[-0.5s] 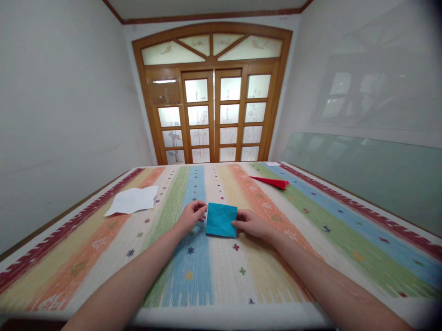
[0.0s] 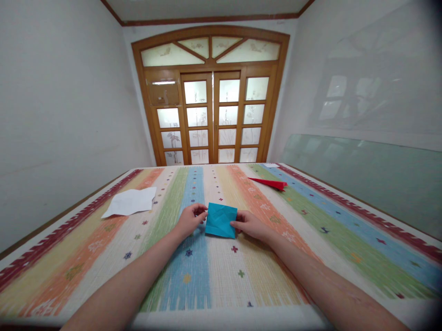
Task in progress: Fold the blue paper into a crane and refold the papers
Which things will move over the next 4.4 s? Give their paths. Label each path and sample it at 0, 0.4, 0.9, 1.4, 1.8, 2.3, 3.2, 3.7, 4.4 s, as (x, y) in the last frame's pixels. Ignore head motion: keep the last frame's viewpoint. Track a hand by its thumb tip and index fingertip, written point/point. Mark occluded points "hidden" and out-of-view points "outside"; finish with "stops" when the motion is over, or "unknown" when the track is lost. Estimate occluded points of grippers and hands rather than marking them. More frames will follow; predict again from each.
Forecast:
blue origami paper: (221, 221) (222, 221) (222, 222) (214, 226) (212, 237) (215, 236) (217, 231) (214, 234) (213, 235)
left hand: (209, 213)/(208, 211) (210, 216)/(210, 213) (212, 217)/(213, 215) (203, 216)/(201, 215) (206, 222)/(205, 220) (204, 222)/(202, 220) (202, 223)/(210, 218) (202, 224)/(213, 221) (203, 224)/(214, 221)
right hand: (230, 225)/(227, 224) (230, 225)/(231, 226) (230, 226)/(230, 227) (235, 210)/(225, 208) (230, 221)/(224, 206) (231, 230)/(222, 209) (235, 221)/(228, 218) (231, 231)/(222, 220) (233, 233)/(223, 227)

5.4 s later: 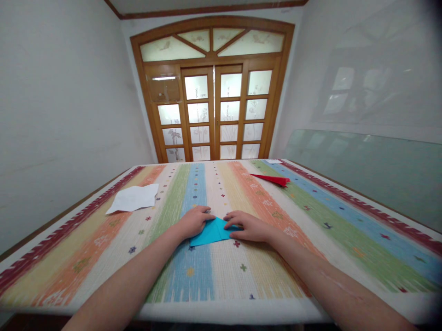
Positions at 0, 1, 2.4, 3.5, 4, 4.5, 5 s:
blue origami paper: (215, 232) (221, 229) (225, 229) (226, 229) (218, 210) (219, 208) (224, 212)
left hand: (207, 221)/(217, 218) (219, 238)/(223, 238) (221, 238)/(223, 236) (221, 233)/(225, 229) (223, 230)/(226, 211) (214, 211)/(217, 212) (212, 214)/(213, 212)
right hand: (232, 237)/(225, 231) (232, 228)/(225, 222) (238, 208)/(234, 205) (234, 223)/(226, 217) (234, 219)/(224, 213) (231, 224)/(223, 205) (236, 207)/(230, 202)

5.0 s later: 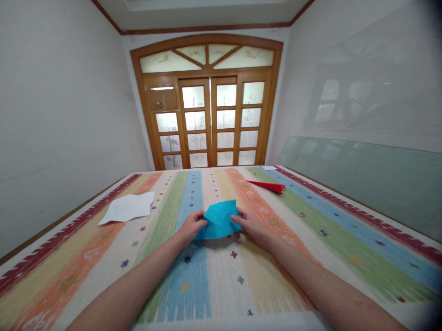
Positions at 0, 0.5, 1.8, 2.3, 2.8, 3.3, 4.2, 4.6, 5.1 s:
blue origami paper: (220, 221) (217, 224) (208, 234) (209, 236) (209, 234) (207, 230) (212, 241) (212, 247) (213, 250)
left hand: (208, 224)/(208, 221) (210, 220)/(212, 223) (204, 213)/(205, 219) (208, 218)/(204, 227) (205, 216)/(203, 223) (200, 212)/(198, 220) (213, 224)/(209, 232) (215, 228)/(209, 237) (217, 229)/(214, 237)
right hand: (231, 216)/(225, 210) (229, 221)/(227, 214) (232, 231)/(220, 228) (232, 232)/(222, 228) (228, 224)/(223, 223) (233, 218)/(227, 213) (226, 233)/(220, 224) (222, 237)/(218, 233) (221, 238)/(214, 234)

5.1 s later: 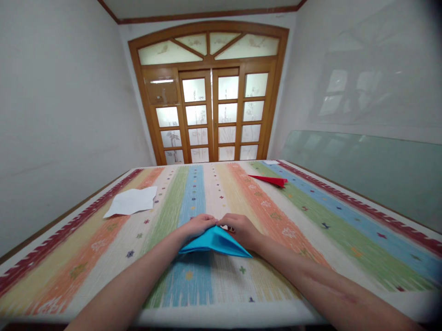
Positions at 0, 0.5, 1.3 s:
blue origami paper: (215, 241) (218, 239) (228, 220)
left hand: (219, 222)/(216, 229) (218, 222)/(218, 227) (215, 221)/(217, 217)
right hand: (224, 230)/(217, 226) (226, 226)/(220, 227) (236, 215)/(235, 217)

